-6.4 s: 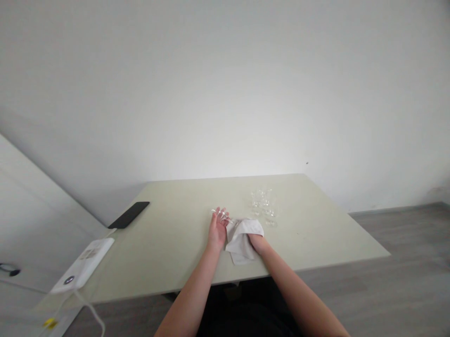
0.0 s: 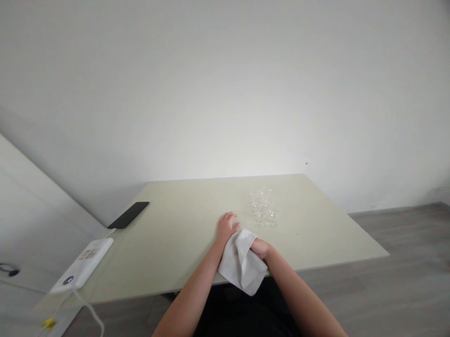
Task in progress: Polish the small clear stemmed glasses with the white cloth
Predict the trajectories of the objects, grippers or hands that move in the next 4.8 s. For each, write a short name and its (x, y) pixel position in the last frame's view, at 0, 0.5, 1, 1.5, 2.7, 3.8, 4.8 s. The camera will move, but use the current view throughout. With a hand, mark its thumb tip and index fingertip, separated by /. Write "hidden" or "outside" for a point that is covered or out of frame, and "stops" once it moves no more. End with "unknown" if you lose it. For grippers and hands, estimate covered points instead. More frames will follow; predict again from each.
bunch of clear stemmed glasses: (261, 198) (261, 198) (256, 198) (208, 199) (203, 204) stops
bunch of clear stemmed glasses: (265, 216) (265, 216) (265, 216) (265, 216) (266, 214) (197, 230) (199, 226)
left hand: (237, 222)/(237, 216) (258, 193)/(264, 186) (252, 192)/(254, 193) (209, 192)/(209, 193) (265, 206)/(271, 209) (197, 221)/(198, 223) (201, 217)/(197, 213)

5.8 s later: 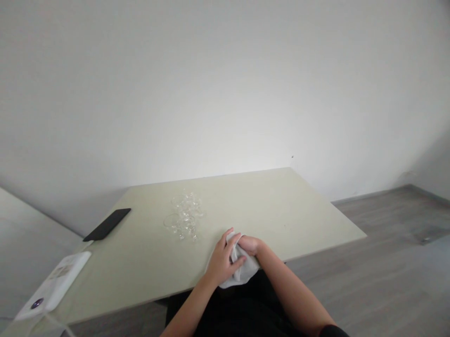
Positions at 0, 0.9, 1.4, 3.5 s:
white cloth: (240, 265) (241, 268) (233, 261) (238, 237)
left hand: (244, 257)/(241, 236) (239, 254)/(239, 234) (206, 244)/(185, 234) (233, 230)/(232, 222)
right hand: (226, 241)/(225, 249) (227, 240)/(225, 247) (226, 239)/(222, 246) (233, 231)/(233, 220)

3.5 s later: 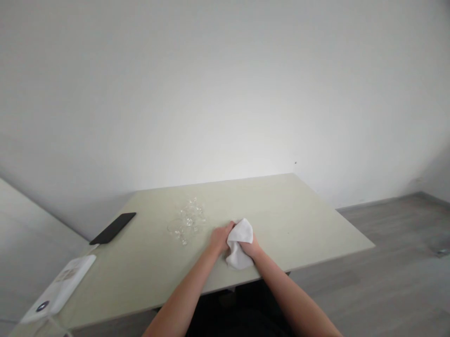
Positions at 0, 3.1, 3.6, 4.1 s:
white cloth: (240, 243) hidden (241, 219) (239, 220)
small clear stemmed glass: (231, 235) (233, 217) (234, 215) (232, 219)
left hand: (234, 236)/(234, 228) (232, 216)/(234, 211) (234, 219)/(235, 214) (232, 221)/(232, 219)

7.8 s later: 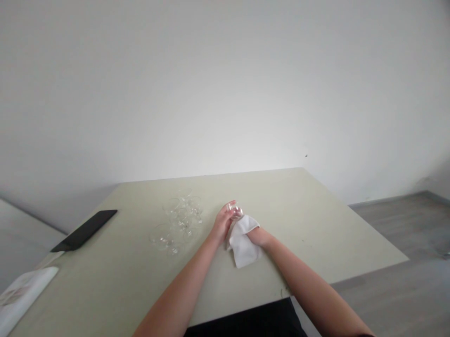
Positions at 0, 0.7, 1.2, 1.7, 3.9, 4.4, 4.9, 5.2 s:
white cloth: (243, 241) (243, 244) hidden hidden (253, 230) (247, 236) (244, 240) (244, 225)
small clear stemmed glass: (234, 213) (235, 213) (226, 208) (230, 209) hidden (266, 203) stops
small clear stemmed glass: (164, 241) (164, 241) (164, 241) (164, 241) (169, 248) (234, 222) (234, 223) (235, 226)
left hand: (232, 210)/(235, 204) (232, 210)/(236, 205) (221, 205)/(225, 199) (238, 214)/(229, 198) (186, 239)/(167, 234) (236, 219)/(238, 212) (234, 220)/(236, 216) (234, 225)/(235, 220)

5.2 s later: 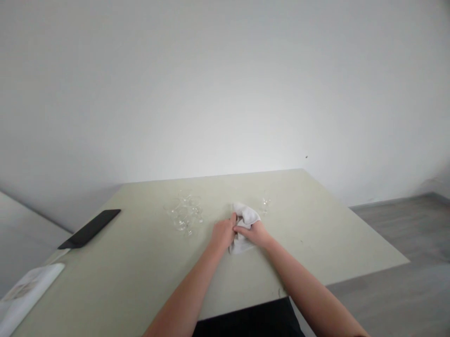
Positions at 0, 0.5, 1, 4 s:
white cloth: (243, 226) (238, 224) (245, 238) (242, 239)

